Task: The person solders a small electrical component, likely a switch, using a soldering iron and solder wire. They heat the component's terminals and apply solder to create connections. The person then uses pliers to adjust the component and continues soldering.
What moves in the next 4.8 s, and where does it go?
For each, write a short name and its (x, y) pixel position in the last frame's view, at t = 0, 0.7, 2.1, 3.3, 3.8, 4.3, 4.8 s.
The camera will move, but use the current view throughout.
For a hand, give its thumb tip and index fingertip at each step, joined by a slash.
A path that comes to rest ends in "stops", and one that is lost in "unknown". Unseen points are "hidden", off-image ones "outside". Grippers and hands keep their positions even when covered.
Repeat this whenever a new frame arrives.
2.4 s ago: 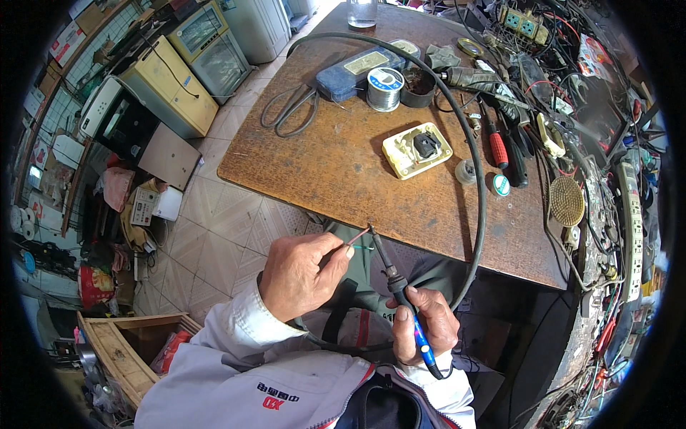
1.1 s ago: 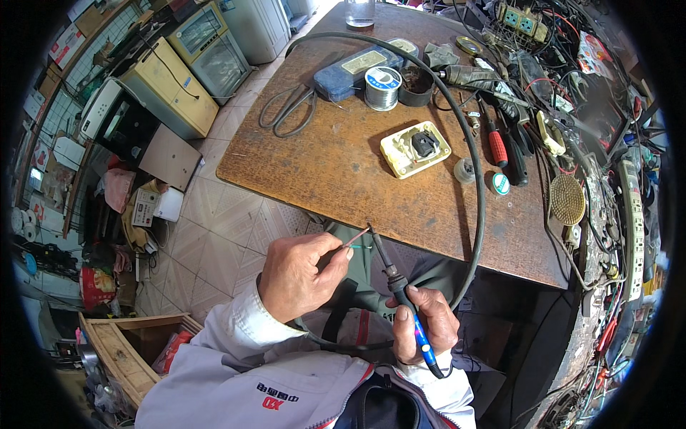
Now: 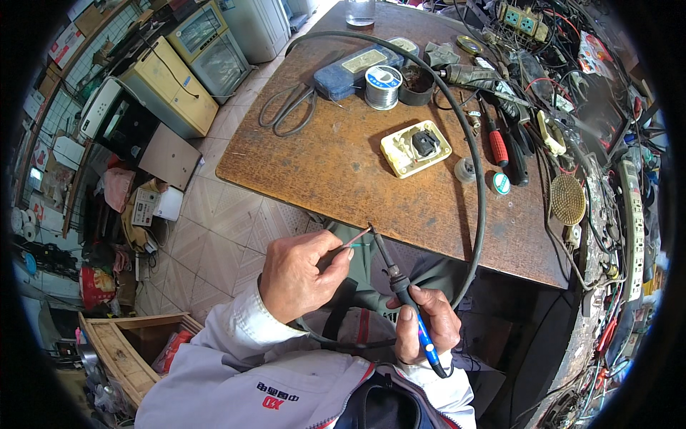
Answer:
blue-handled soldering iron: (413, 310) (413, 310) (447, 306) (552, 137) stops
thick black cable with stripped wire ends: (480, 177) (480, 178) (478, 165) (482, 155) (480, 163) (481, 164) (484, 158)
left hand: (346, 250)/(338, 250) (346, 250)/(336, 251) (330, 236)/(327, 235) (412, 148)/(400, 122) (405, 182)/(394, 124) (389, 171)/(396, 127) (399, 116)/(398, 113)
right hand: (402, 307)/(411, 287) (402, 308)/(411, 288) (438, 312)/(455, 291) (560, 126)/(544, 122) (558, 123)/(544, 120) stops

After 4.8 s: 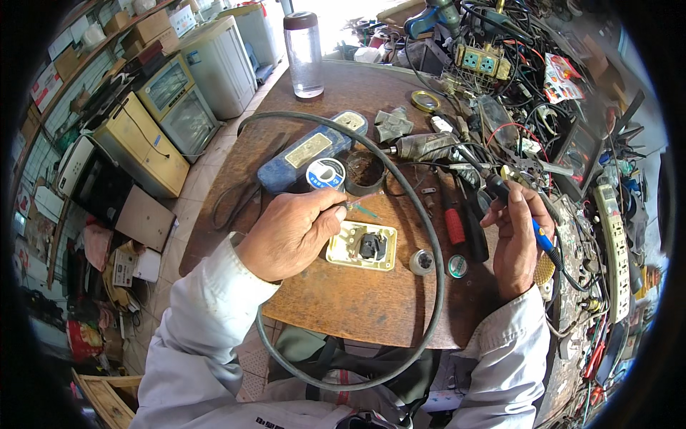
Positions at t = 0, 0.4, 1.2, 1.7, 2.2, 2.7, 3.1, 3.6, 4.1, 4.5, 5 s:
left hand: (343, 214)/(344, 206) (340, 210)/(342, 202) (347, 218)/(348, 209) (349, 223)/(348, 211) (354, 225)/(347, 213) (353, 227)/(348, 214) (353, 225)/(349, 213) (351, 219)/(348, 209) (347, 216)/(347, 205) (346, 223)/(347, 210) (346, 227)/(347, 214)

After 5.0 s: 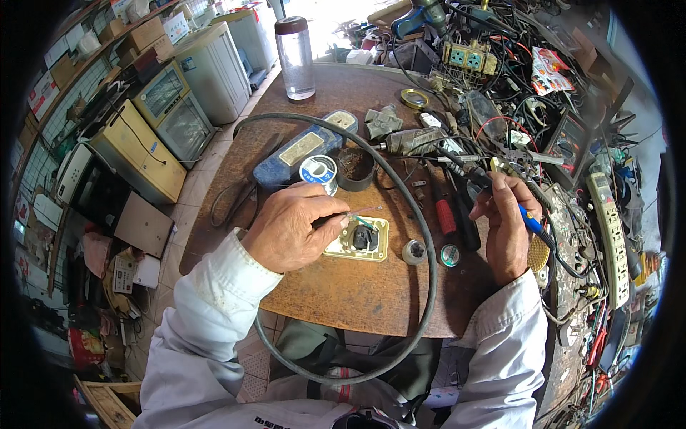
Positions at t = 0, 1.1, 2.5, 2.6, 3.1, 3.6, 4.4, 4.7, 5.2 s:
blue-handled soldering iron: (496, 192) (500, 208) (412, 320) (412, 320) (412, 319) (404, 318) (423, 320) (456, 301) (508, 248)
thick black cable with stripped wire ends: (429, 239) (428, 240) (429, 235) (429, 235) (429, 234) (429, 233) (419, 217) (419, 220) (427, 230)
left hand: (340, 221)/(340, 208) (340, 226)/(343, 214) (346, 222)/(345, 212) (346, 222)/(346, 213) (345, 224)/(345, 213) (347, 224)/(346, 214) (273, 138)/(274, 131) (284, 111)/(286, 105) (312, 149)/(307, 137)
right hand: (500, 178)/(484, 178) (506, 200)/(491, 193) (402, 317)/(410, 297) (406, 316)/(411, 297) (397, 318)/(410, 297) (395, 315)/(406, 294) (409, 320)/(433, 293) (449, 293)/(468, 273) (490, 242)/(512, 217)

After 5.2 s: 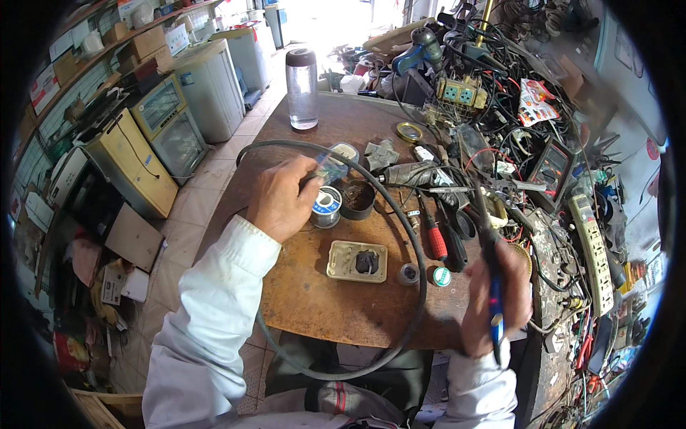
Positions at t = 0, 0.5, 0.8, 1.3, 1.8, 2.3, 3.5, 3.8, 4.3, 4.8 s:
blue-handled soldering iron: (492, 266) (475, 196) (464, 200) (409, 201) (408, 203) (404, 205) (469, 280) (466, 279) (473, 281) (469, 276)
thick black cable with stripped wire ends: (418, 253) (412, 251) (412, 251) (412, 244) (410, 241) (409, 238) (413, 262) (413, 264) stops
left hand: (313, 179)/(308, 167) (301, 188)/(299, 166) (299, 181)/(303, 168) (306, 183)/(309, 176) (307, 184)/(311, 177) (308, 184)/(313, 178) (303, 177)/(308, 170) stops
right hand: (476, 262)/(494, 240) (467, 189)/(465, 178) (456, 192)/(452, 185) (399, 190)/(398, 193) (397, 190)/(398, 198) (392, 191)/(393, 196) (465, 266)/(460, 281) (460, 265)/(456, 276) (452, 277)/(452, 277) (445, 276)/(442, 274)

